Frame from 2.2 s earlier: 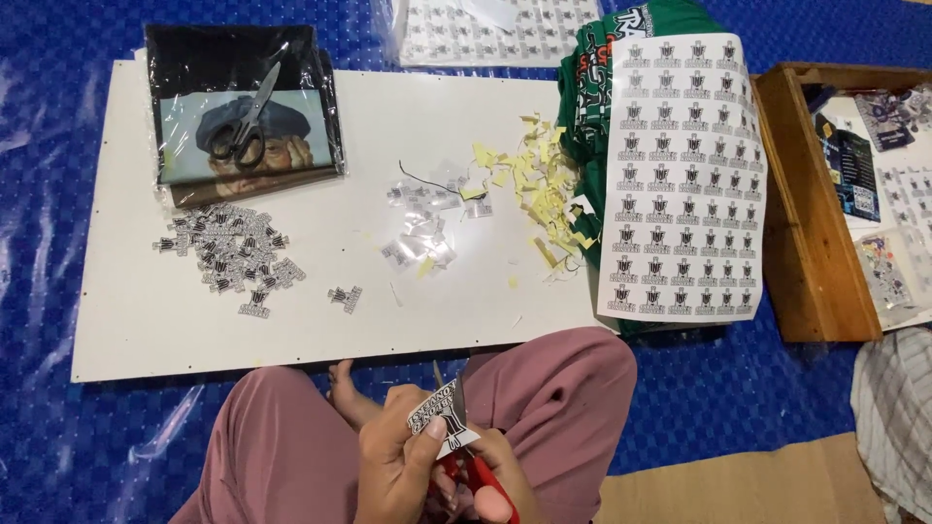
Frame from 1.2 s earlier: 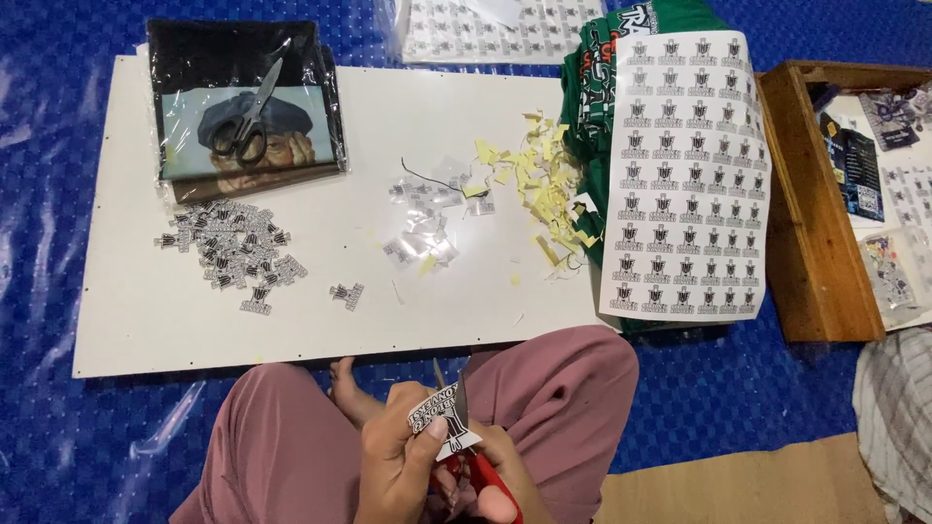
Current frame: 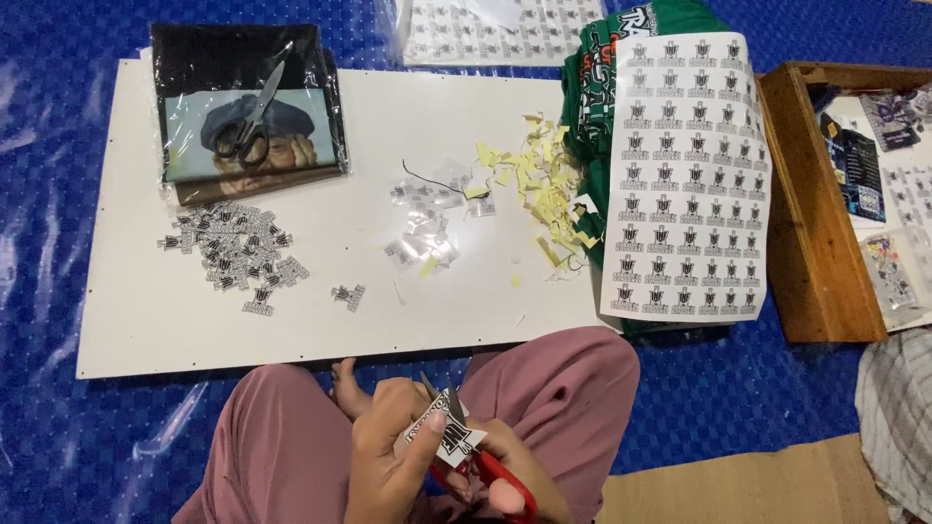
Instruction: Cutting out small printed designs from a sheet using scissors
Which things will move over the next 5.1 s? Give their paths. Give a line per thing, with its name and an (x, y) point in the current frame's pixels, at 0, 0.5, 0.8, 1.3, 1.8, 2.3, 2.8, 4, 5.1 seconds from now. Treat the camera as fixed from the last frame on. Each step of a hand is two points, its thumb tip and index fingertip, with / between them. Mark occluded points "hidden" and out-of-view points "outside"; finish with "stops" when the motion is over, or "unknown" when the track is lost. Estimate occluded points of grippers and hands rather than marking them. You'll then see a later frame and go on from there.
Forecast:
right hand: (462, 424)/(448, 457) (460, 436)/(446, 464) (453, 466)/(444, 465) (453, 457)/(446, 465) (452, 459)/(441, 465) (458, 458)/(438, 461) (492, 477)/(442, 458) (472, 461)/(449, 461) (458, 453)/(452, 476)

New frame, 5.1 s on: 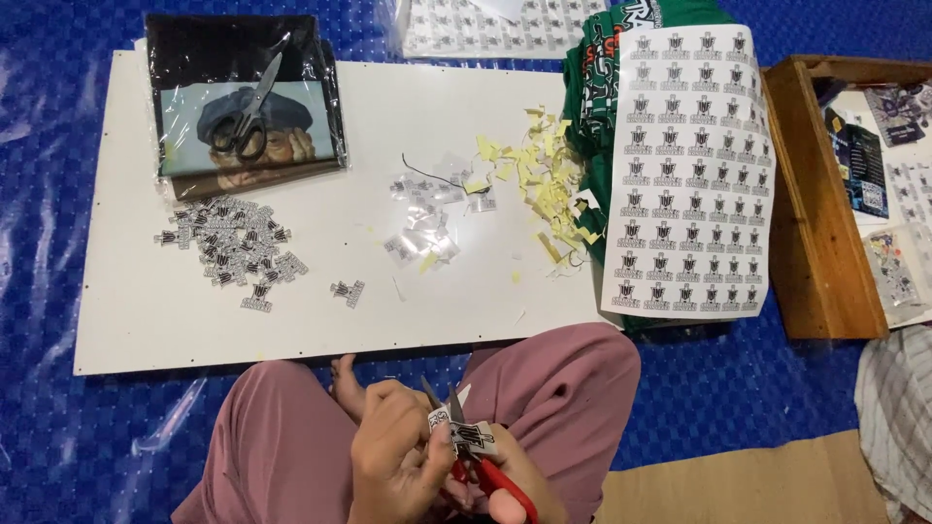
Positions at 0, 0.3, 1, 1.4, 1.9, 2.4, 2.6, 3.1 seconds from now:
red-handled scissors: (469, 457) (466, 448) (467, 441) (504, 394) (508, 382) (465, 428) (468, 431) (471, 436)
small printed logo cutout: (460, 434) (460, 424) (447, 415) (438, 420) (442, 380) (441, 402) (447, 407) (452, 414)
left hand: (449, 429)/(436, 447) (447, 419)/(437, 436) (434, 409)/(424, 410) (426, 416)/(414, 405) (433, 379)/(421, 388) (436, 398)/(427, 409) (444, 404)/(438, 413) (450, 413)/(440, 420)
right hand: (455, 450)/(450, 473) (499, 501)/(430, 439) (504, 490)/(447, 466) (498, 429)/(466, 386) (469, 394)/(474, 362) (471, 475)/(427, 415) (482, 483)/(431, 413) (487, 497)/(443, 425)

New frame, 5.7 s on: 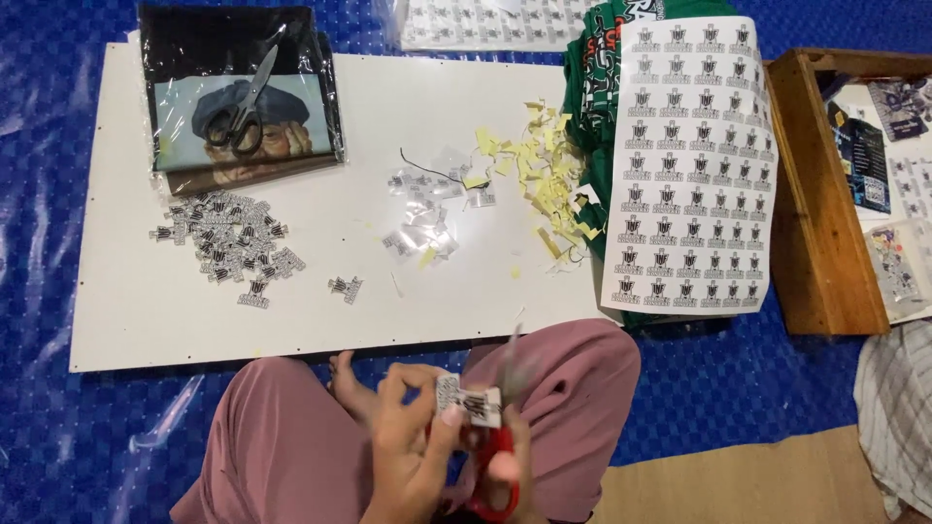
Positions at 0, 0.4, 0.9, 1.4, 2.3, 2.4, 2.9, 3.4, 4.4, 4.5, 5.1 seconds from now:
red-handled scissors: hidden (527, 374) (524, 343) (472, 403) (471, 422) (470, 422) (469, 426) (466, 426) (466, 431) stops
small printed logo cutout: (467, 402) (457, 381) (456, 371) (426, 374) (443, 396) (443, 396) (443, 402) (442, 406) stops
left hand: (456, 414)/(459, 411) (435, 391)/(459, 408) (459, 389)/(457, 382) (423, 374)/(421, 391) (442, 397)/(446, 408) (442, 397)/(447, 408) (445, 401)/(448, 412) (443, 406)/(449, 408) (446, 412)/(444, 427) stops

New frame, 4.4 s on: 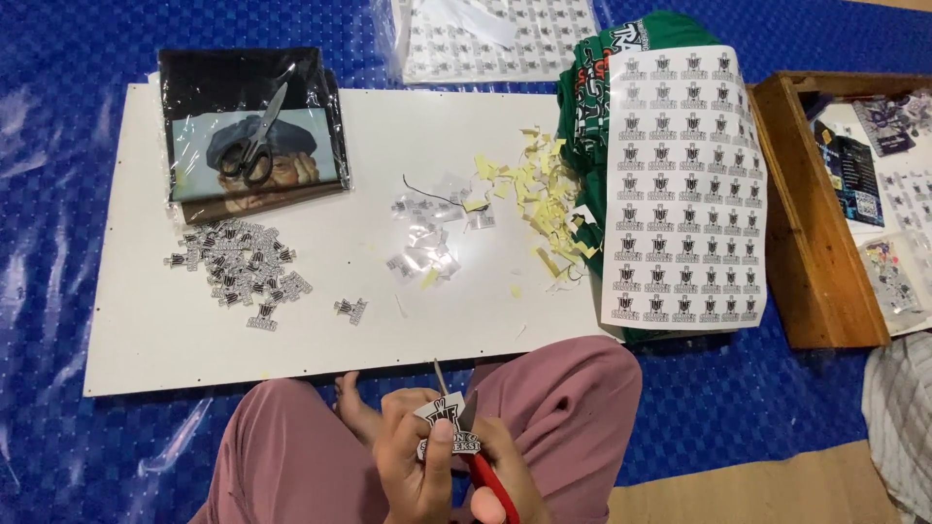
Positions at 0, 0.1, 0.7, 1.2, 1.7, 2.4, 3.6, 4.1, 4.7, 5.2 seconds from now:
left hand: (448, 428)/(447, 443) (449, 429)/(446, 444) (449, 430)/(450, 442) (447, 432)/(445, 447) (450, 434)/(451, 446) (455, 430)/(457, 442) (445, 432)/(449, 421) (447, 431)/(453, 427) stops
right hand: (477, 488)/(446, 420) (474, 483)/(449, 419) (460, 460)/(451, 425) (459, 462)/(449, 425) (461, 472)/(444, 443) (459, 465)/(442, 438) (471, 487)/(453, 427) (463, 474)/(444, 448) (465, 477)/(446, 440) (462, 470)/(447, 450)

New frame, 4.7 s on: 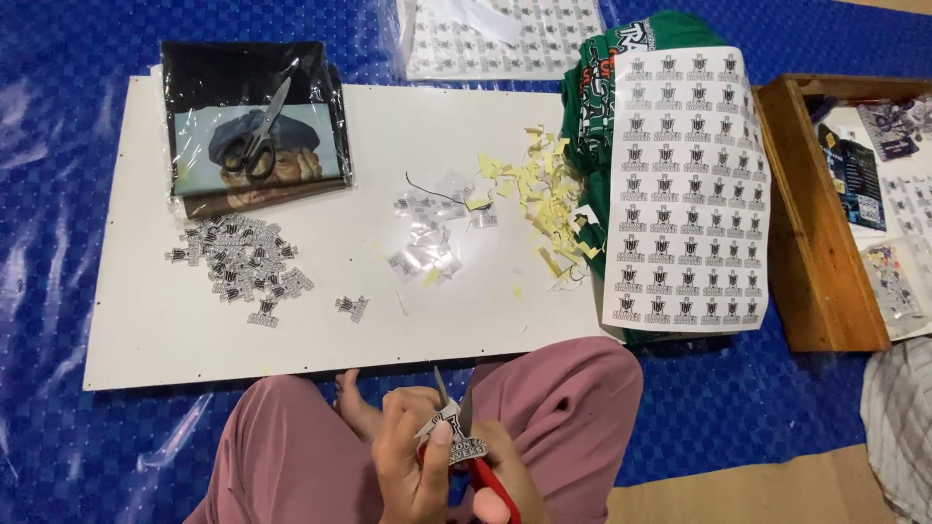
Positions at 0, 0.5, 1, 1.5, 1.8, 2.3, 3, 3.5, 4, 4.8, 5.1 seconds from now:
red-handled scissors: (469, 447) (470, 442) (470, 441) (471, 438) (463, 423) (508, 361) (458, 425) (460, 429) stops
small printed logo cutout: (453, 435) (457, 430) (459, 428) (453, 424) (448, 403) (440, 387) (418, 386) (428, 399) stops
left hand: (447, 429)/(452, 424) (452, 425)/(457, 425) (451, 423)/(458, 417) (449, 418)/(448, 411) (444, 397)/(437, 398) (452, 394)/(437, 371) (417, 396)/(402, 416) (429, 408)/(422, 418) (431, 413)/(421, 417) stops
right hand: (465, 474)/(446, 436) (463, 467)/(448, 446) (482, 487)/(449, 450) (488, 487)/(449, 452) (477, 467)/(435, 421) (469, 371)/(477, 352) (462, 477)/(423, 420) (474, 478)/(434, 413) (480, 491)/(435, 419) (474, 480)/(432, 423) (467, 478)/(429, 431)

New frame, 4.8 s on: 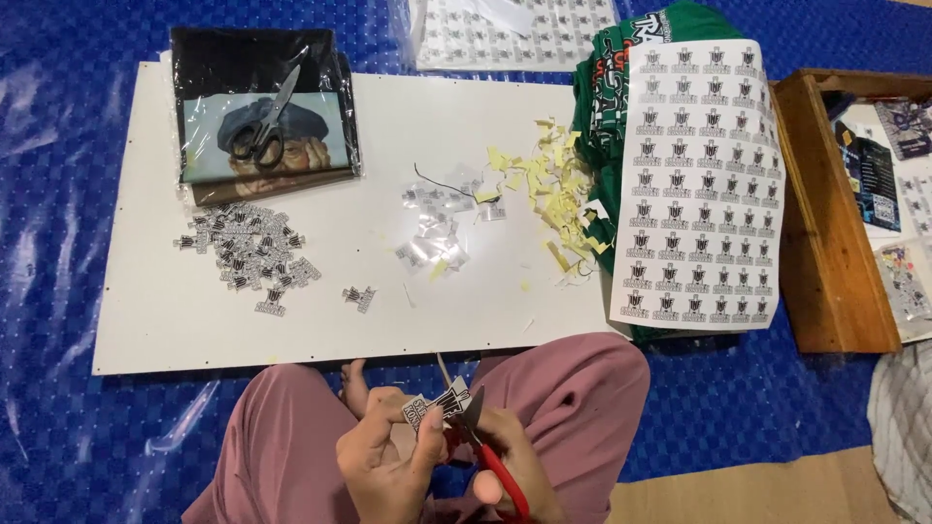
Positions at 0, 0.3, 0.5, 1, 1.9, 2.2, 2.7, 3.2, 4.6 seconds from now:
red-handled scissors: (470, 432) (471, 432) (470, 432) (469, 434) (469, 438) (469, 438) (473, 434) (527, 389) (471, 430)
small printed logo cutout: (435, 405) (436, 405) (435, 406) (433, 409) (433, 413) (433, 413) (431, 408) (440, 409) (426, 430)
right hand: (480, 482)/(436, 423) (473, 480)/(433, 431) (471, 483)/(434, 435) (496, 495)/(439, 454) (476, 489)/(440, 455) (481, 493)/(442, 457) (489, 489)/(445, 451) (485, 421)/(489, 384) (504, 491)/(434, 436)

